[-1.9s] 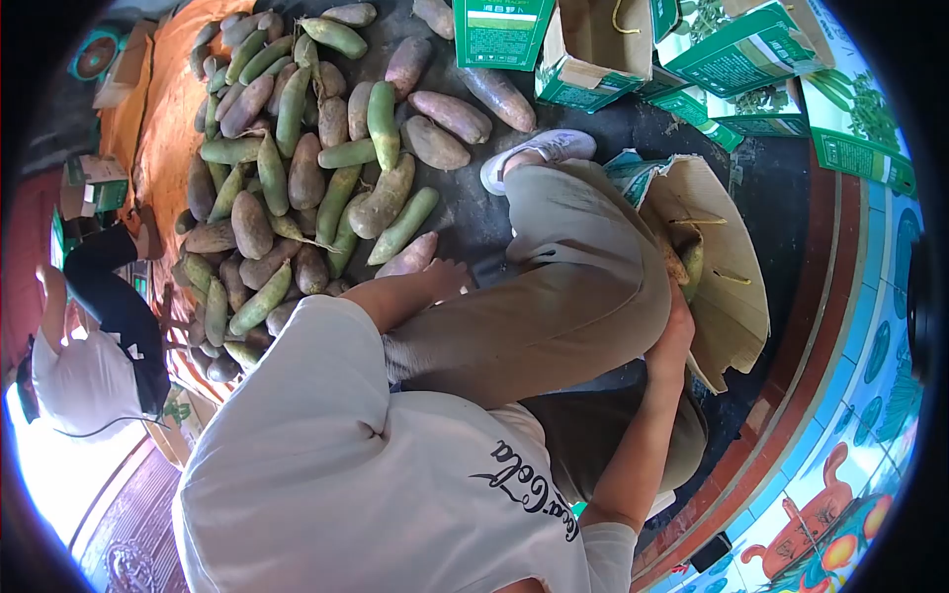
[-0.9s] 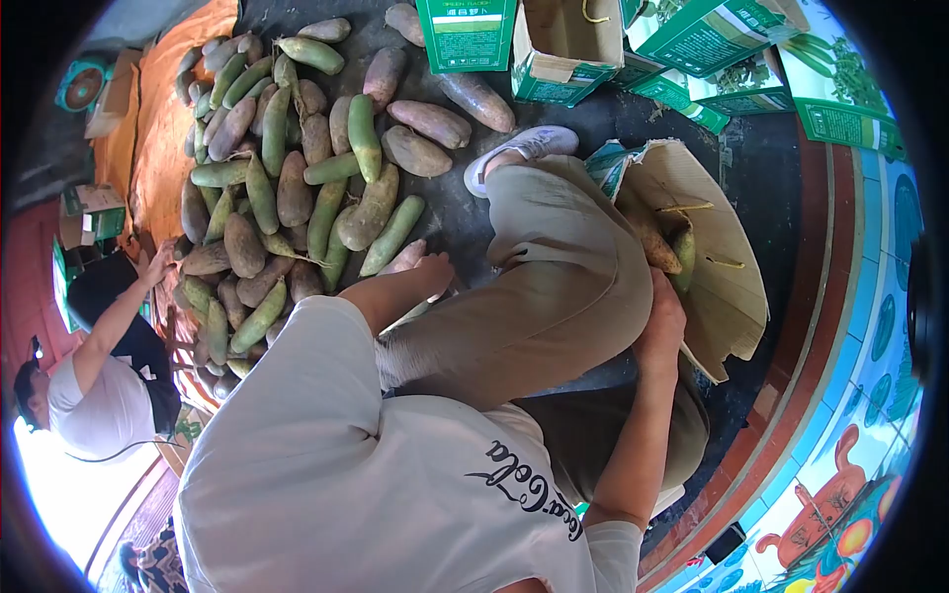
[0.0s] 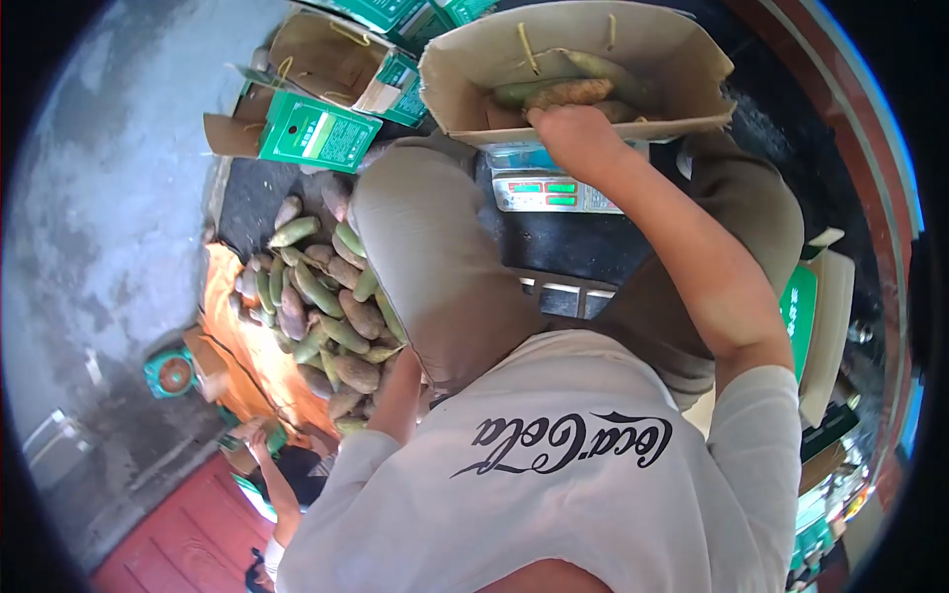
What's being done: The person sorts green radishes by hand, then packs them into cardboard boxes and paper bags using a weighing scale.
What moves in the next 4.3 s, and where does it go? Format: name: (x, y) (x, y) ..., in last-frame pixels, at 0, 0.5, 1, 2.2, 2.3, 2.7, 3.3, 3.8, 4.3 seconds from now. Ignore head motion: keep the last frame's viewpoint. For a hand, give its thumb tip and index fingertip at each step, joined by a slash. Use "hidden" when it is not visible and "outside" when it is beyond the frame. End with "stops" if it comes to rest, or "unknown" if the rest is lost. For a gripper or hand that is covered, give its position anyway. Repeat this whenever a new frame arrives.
open cardboard box with teal sides and yellow rope handles: (575, 86) (584, 100) (593, 77) (567, 72) (564, 71) (551, 75) (562, 69) (581, 74) (586, 75)
long green radish: (403, 257) (247, 174) (504, 70) (594, 78) stops
left hand: (446, 312)/(431, 301) (229, 225)/(208, 236) (484, 60)/(450, 45) (453, 285)/(453, 284) (459, 289)/(458, 288) (474, 293)/(470, 293) (460, 296)/(452, 297) (443, 312)/(431, 313) (282, 248)/(247, 256)

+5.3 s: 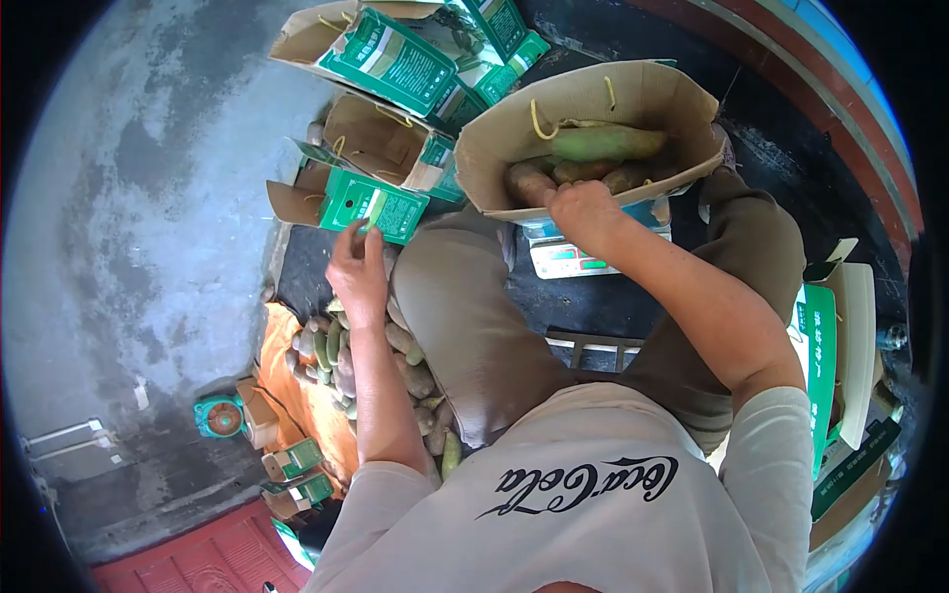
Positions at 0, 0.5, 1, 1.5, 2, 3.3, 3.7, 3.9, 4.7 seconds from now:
open cardboard box with teal sides and yellow rope handles: (590, 144) (581, 143) (579, 146) (577, 148) (564, 158) (553, 160) (555, 154) (559, 149) (582, 144)
left hand: (380, 232)/(368, 221) (452, 349)/(445, 344) (495, 359)/(483, 350) (487, 363)/(468, 351) (484, 371)/(457, 359) (464, 359)/(439, 356) (453, 333)/(431, 339) (452, 326)/(438, 337) (422, 320)/(436, 314)

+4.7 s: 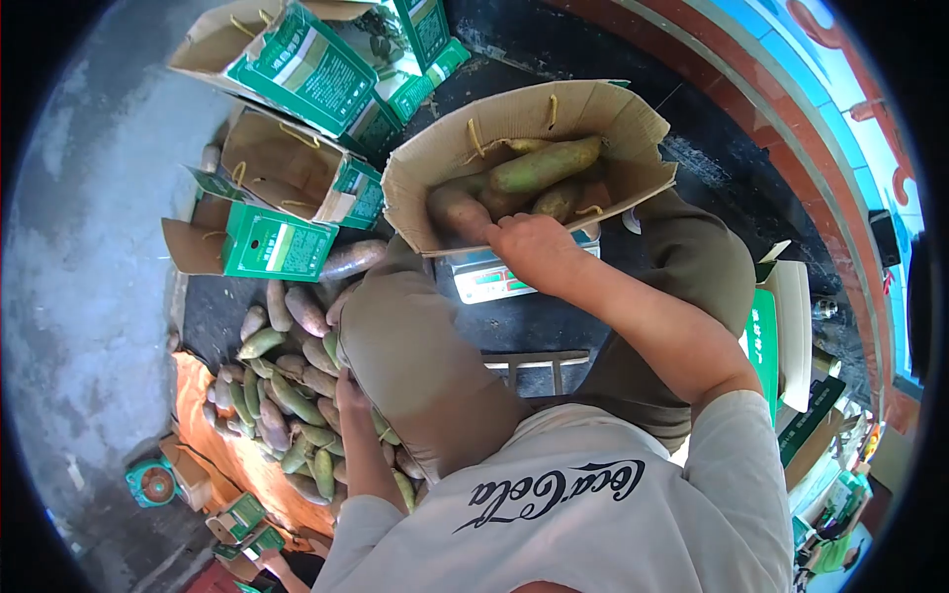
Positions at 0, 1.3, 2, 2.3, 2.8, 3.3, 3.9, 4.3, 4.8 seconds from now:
green radish with a yellowish end: (335, 348) (498, 164) (512, 195) (510, 197) (491, 199) stops
left hand: (345, 362)/(359, 353) (454, 185)/(456, 199) (485, 194)/(476, 203) (471, 195)/(461, 171) (437, 184)/(428, 166) (420, 174)/(411, 157) (420, 175)/(412, 158) (416, 180)/(411, 162) (287, 299)/(294, 278)
right hand: (512, 248)/(501, 237) (503, 268)/(493, 248) (494, 268)/(488, 254) (495, 263)/(491, 253) (512, 256)/(507, 246) (547, 228)/(551, 206) (657, 183)/(655, 170) (684, 180)/(681, 170) (685, 183)/(682, 174)

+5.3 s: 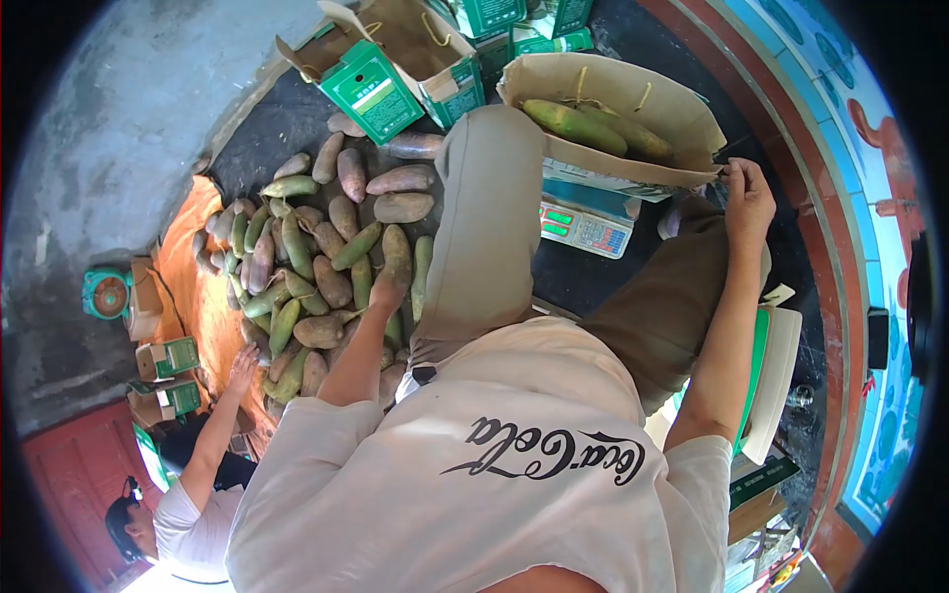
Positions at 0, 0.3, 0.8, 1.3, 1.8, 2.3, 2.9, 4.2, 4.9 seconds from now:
slender pale green radish: (421, 276) (421, 276) (421, 276) (421, 276) (421, 276) (430, 264) (391, 207) hidden hidden
left hand: (402, 282)/(393, 276) (406, 329)/(394, 318) (380, 317)/(362, 302) (383, 315)/(374, 310) (428, 312)/(417, 312) (439, 294)/(441, 301) (386, 236)/(393, 242) (562, 97)/(561, 93) (584, 106)/(579, 100)
right hand: (733, 163)/(731, 160) (736, 170)/(734, 167) (732, 167)/(728, 164) (724, 164)/(722, 162) (731, 172)/(728, 169) (726, 174)/(725, 174) (712, 165)/(712, 162) (741, 378)/(749, 386) (771, 399)/(778, 398)

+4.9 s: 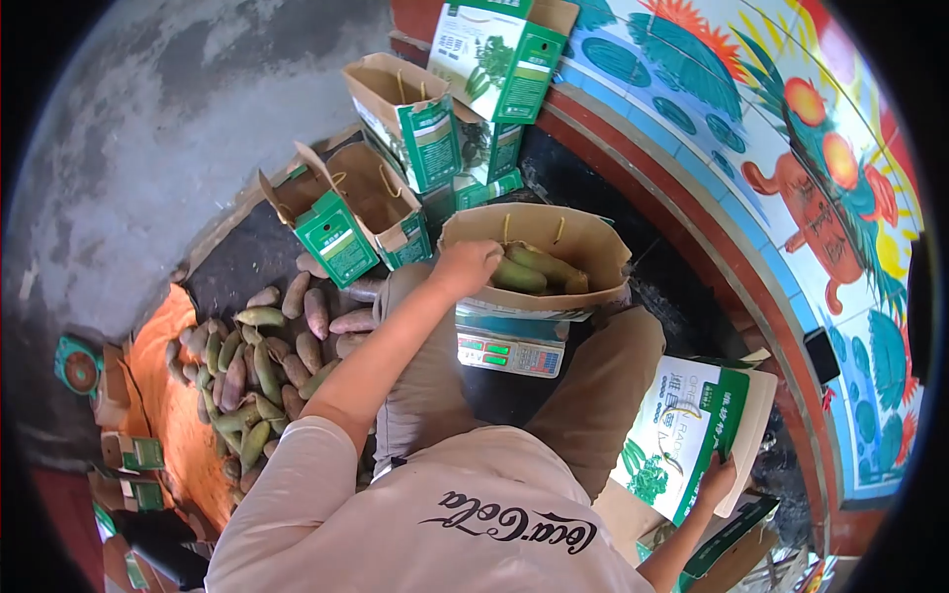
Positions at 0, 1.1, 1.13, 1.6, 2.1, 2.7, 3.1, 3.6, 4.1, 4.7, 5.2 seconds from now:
green and white radish gift box: (694, 437) (473, 120) (459, 118) (358, 129) (346, 116) (323, 135) (178, 209) (162, 282) (252, 270) (278, 267) (276, 268)
left hand: (498, 258)/(496, 253) (593, 317)/(528, 210) (586, 309)/(514, 206) (500, 247)/(415, 194) (405, 236)/(361, 197) (294, 232)/(280, 211) (145, 303)/(129, 298) (157, 337)/(144, 330) (215, 300)/(211, 291) (248, 289)/(234, 297) (281, 332)/(252, 330)
right hand: (717, 454)/(725, 451) (607, 153)/(600, 146) (587, 149)/(580, 141) (426, 136)/(421, 131) (348, 153)/(342, 141) (345, 203)/(328, 166) (486, 223)/(475, 196) (613, 264)/(610, 249) (643, 298)/(643, 288) (646, 303)/(645, 295) (651, 310)/(651, 303)

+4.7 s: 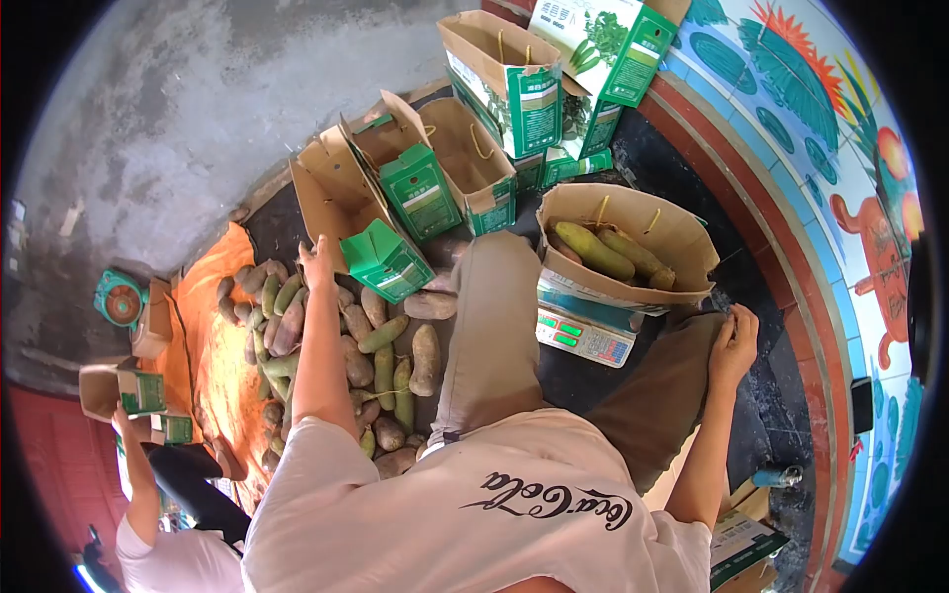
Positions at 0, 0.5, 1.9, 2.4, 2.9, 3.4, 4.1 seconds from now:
open cardboard box with teal sides and yellow rope handles: (626, 252) (626, 252) (626, 252) (628, 245) (626, 246) (615, 254) (686, 430)
long green radish: (630, 251) (630, 251) (630, 251) (630, 251) (630, 251) (630, 251) (703, 458)
thick reddish-brown radish: (566, 252) (566, 252) (566, 252) (566, 252) hidden hidden (705, 398)
green radish with a yellowish end: (595, 251) (595, 251) (595, 251) (595, 251) (595, 251) (595, 251) (693, 412)
left hand: (321, 236)/(303, 242) (356, 285)/(322, 279) (419, 293)/(416, 275) (498, 256)/(500, 233) (605, 288)/(614, 264) (599, 290)/(598, 286) (686, 424)/(685, 424)
right hand: (735, 317)/(736, 308) (738, 325)/(740, 318) (726, 320)/(728, 315) (664, 238)/(666, 237) (652, 205)/(651, 199) (651, 223)/(649, 223) (734, 463)/(735, 469)

